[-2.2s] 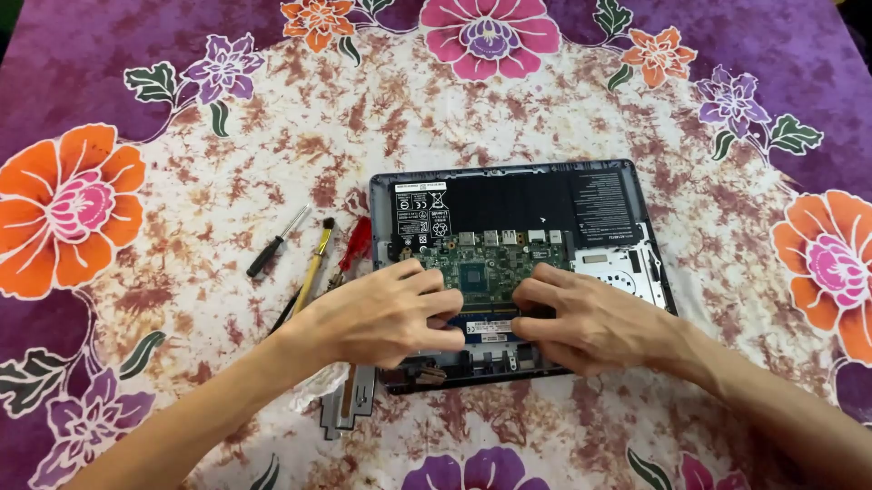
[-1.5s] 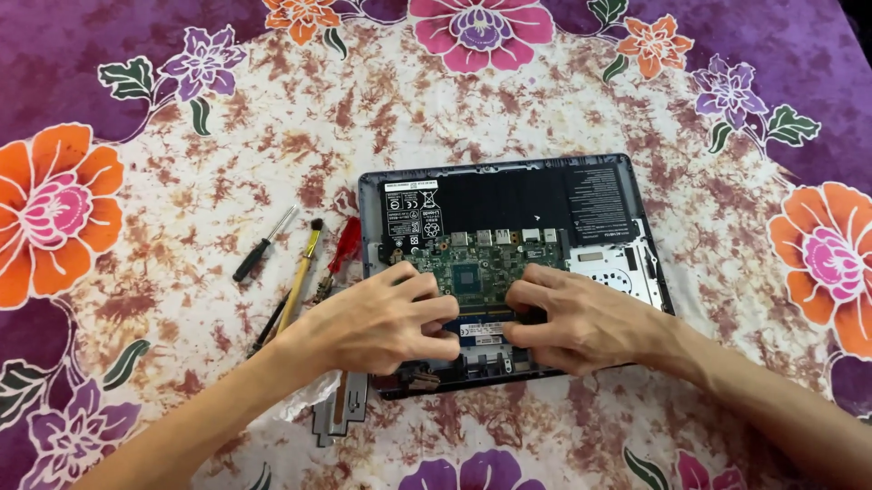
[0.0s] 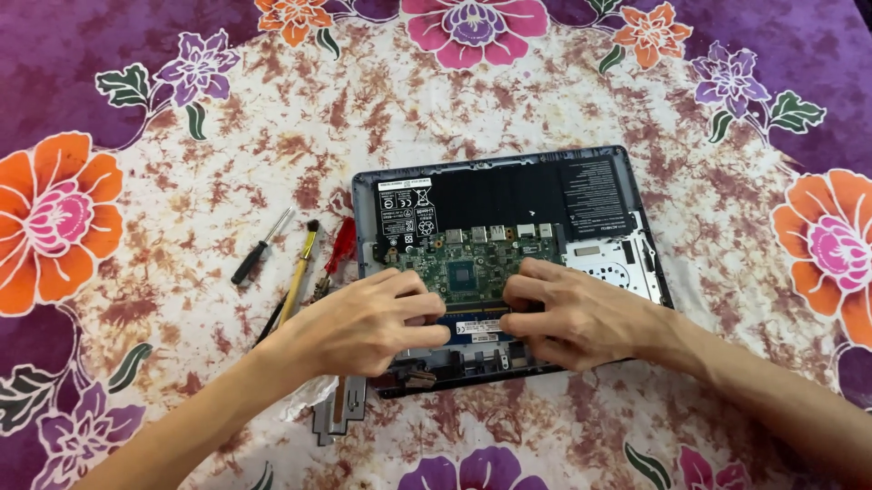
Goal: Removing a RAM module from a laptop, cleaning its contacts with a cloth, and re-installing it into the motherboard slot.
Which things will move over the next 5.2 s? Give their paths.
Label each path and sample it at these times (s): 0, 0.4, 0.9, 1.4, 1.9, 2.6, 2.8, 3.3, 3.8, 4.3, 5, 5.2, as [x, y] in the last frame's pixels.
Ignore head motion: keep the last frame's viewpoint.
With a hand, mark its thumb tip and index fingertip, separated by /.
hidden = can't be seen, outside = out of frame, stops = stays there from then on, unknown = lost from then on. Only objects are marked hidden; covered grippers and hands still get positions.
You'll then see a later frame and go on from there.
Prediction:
left hand: [403, 313]/[446, 335] [406, 319]/[441, 332] [415, 330]/[444, 340] [421, 324]/[444, 340] stops
right hand: [528, 323]/[518, 336] [504, 330]/[498, 324] [489, 342]/[476, 304] [490, 341]/[477, 304] [489, 342]/[484, 316] [472, 342]/[478, 323] [473, 343]/[475, 324] [472, 341]/[470, 318] [475, 341]/[471, 314] [477, 340]/[479, 321] [518, 332]/[512, 334] [521, 332]/[517, 334]

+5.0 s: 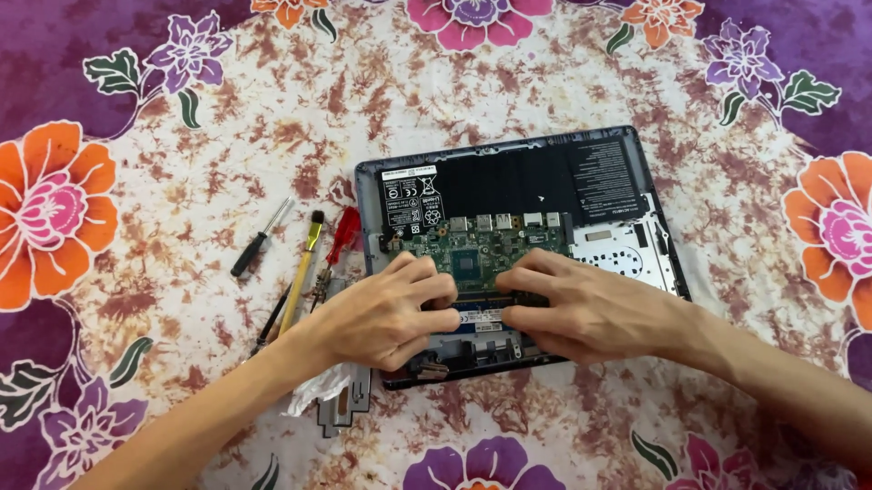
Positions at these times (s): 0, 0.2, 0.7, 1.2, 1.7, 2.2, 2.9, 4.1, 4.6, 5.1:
left hand: [432, 321]/[443, 327] [429, 321]/[444, 325] [428, 319]/[449, 325] [427, 330]/[451, 331] [429, 333]/[445, 328] [428, 329]/[444, 326] [435, 331]/[441, 329] [453, 319]/[410, 202] [449, 321]/[421, 205] [442, 319]/[424, 209]
right hand: [526, 325]/[520, 328] [529, 325]/[525, 327] [530, 325]/[525, 327] [530, 327]/[524, 327] [523, 324]/[520, 326] [525, 326]/[520, 329] [524, 325]/[511, 326] [524, 324]/[518, 327] [522, 321]/[508, 326] [495, 330]/[514, 322]

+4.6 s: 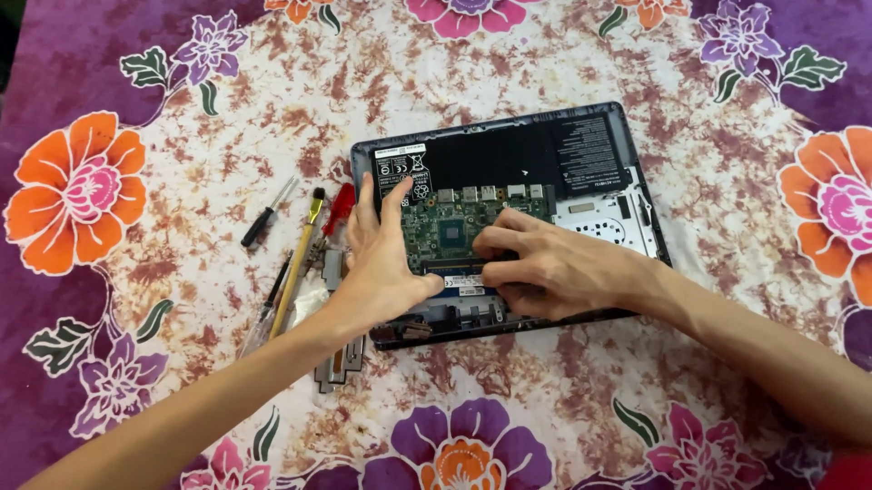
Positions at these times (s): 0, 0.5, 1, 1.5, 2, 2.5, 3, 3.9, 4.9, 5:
blue RAM module: [459, 284] [456, 283] [457, 284] [452, 288] [455, 285] [456, 284] [455, 283] [439, 285] [443, 282] [447, 279]
left hand: [437, 286]/[412, 180] [429, 283]/[414, 182] [434, 288]/[413, 182] [431, 287]/[414, 184] [426, 287]/[417, 184] [424, 289]/[417, 185] [424, 288]/[417, 186] [426, 287]/[415, 180] [406, 291]/[416, 199] [404, 282]/[416, 218]
right hand: [503, 286]/[490, 290] [478, 294]/[495, 286] [470, 297]/[476, 280] [465, 296]/[453, 279] [462, 299]/[461, 274] [468, 296]/[464, 277] [469, 293]/[463, 275] [430, 303]/[436, 279] [431, 302]/[428, 264] [445, 295]/[439, 258]

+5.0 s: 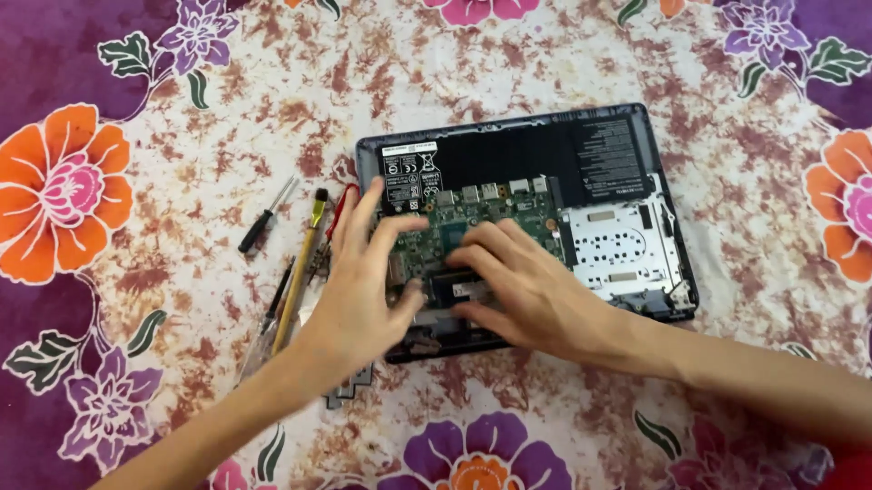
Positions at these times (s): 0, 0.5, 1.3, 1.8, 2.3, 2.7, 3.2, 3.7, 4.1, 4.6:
left hand: [414, 292]/[428, 225] [407, 303]/[426, 303] [419, 309]/[429, 302] [416, 309]/[427, 307] [421, 286]/[428, 274] [437, 295]/[428, 207] [431, 299]/[416, 185] [426, 296]/[422, 182] [433, 298]/[425, 178] [434, 298]/[427, 180]
right hand: [459, 306]/[453, 267] [474, 309]/[467, 267] [523, 296]/[505, 258] [528, 290]/[523, 270] [530, 293]/[520, 274] [528, 294]/[519, 274] [526, 290]/[519, 273] [523, 288]/[517, 273] [493, 297]/[491, 274] [488, 300]/[490, 269]

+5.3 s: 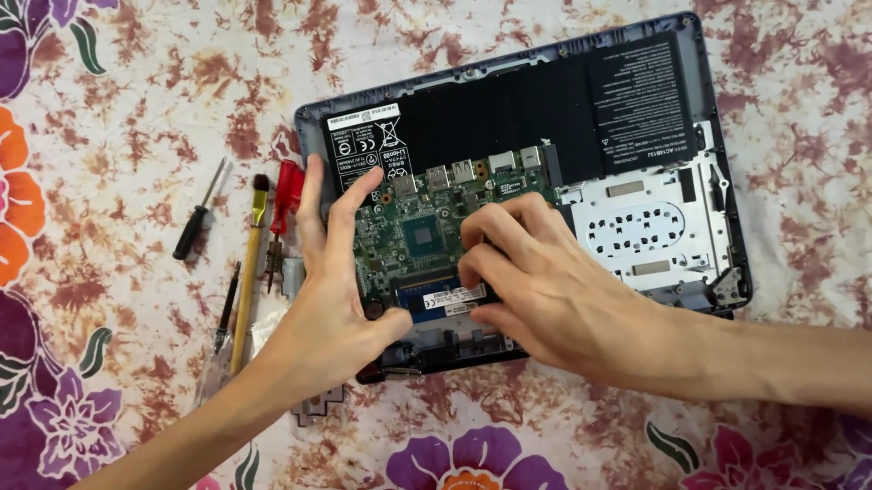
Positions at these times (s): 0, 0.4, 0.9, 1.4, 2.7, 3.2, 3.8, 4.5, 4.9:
blue RAM module: [444, 298] [429, 300] [433, 302] [446, 296] [449, 295] [452, 294] [456, 289] [489, 292] [470, 272]
left hand: [400, 316]/[388, 172] [403, 314]/[386, 169] [404, 314]/[382, 170] [402, 314]/[382, 169] [404, 317]/[383, 168] [398, 306]/[377, 174] [440, 334]/[425, 240] [443, 400]/[440, 238] [431, 274]/[443, 242]
right hand: [470, 321]/[477, 287] [431, 325]/[443, 292] [426, 323]/[439, 294] [526, 302]/[506, 290] [497, 307]/[510, 289] [497, 300]/[497, 290] [505, 296]/[501, 301] [540, 319]/[530, 311] [534, 300]/[519, 287]

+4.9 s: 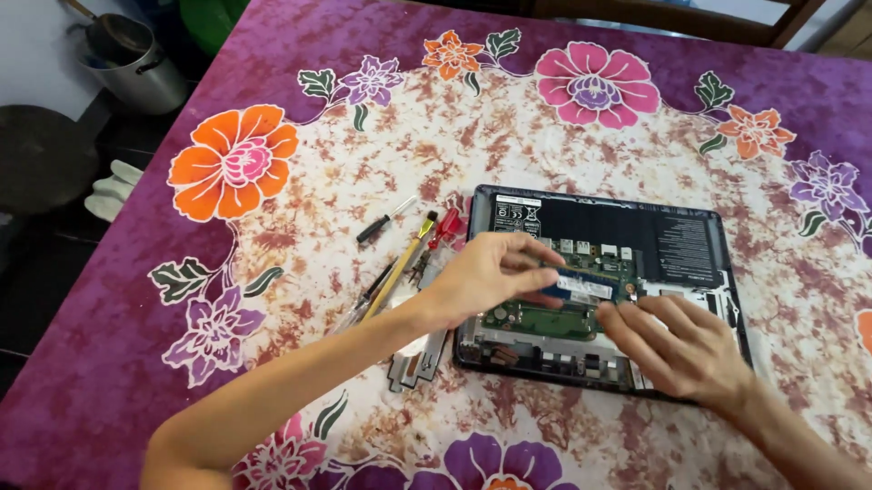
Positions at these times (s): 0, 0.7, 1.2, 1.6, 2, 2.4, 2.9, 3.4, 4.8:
blue RAM module: [580, 287] [550, 253] [579, 261] [560, 261] [556, 261] [582, 256] [563, 263] [578, 258] [576, 258]
white cleaning cloth: [403, 295] [394, 337] [578, 288] [585, 261] [571, 272] [569, 270] [585, 274] [566, 258] [574, 264]
left hand: [558, 279]/[565, 268] [526, 253]/[532, 241] [555, 268]/[561, 241] [555, 280]/[565, 234] [552, 284]/[568, 231] [554, 281]/[566, 229] [552, 283]/[565, 240] [554, 279]/[567, 240] [552, 274]/[562, 237]
right hand: [611, 326]/[605, 312] [414, 365]/[387, 339] [582, 317]/[583, 309] [586, 281]/[580, 254] [580, 288]/[566, 257] [574, 300]/[564, 272] [594, 295]/[591, 266] [570, 296]/[561, 272] [583, 303]/[571, 283]

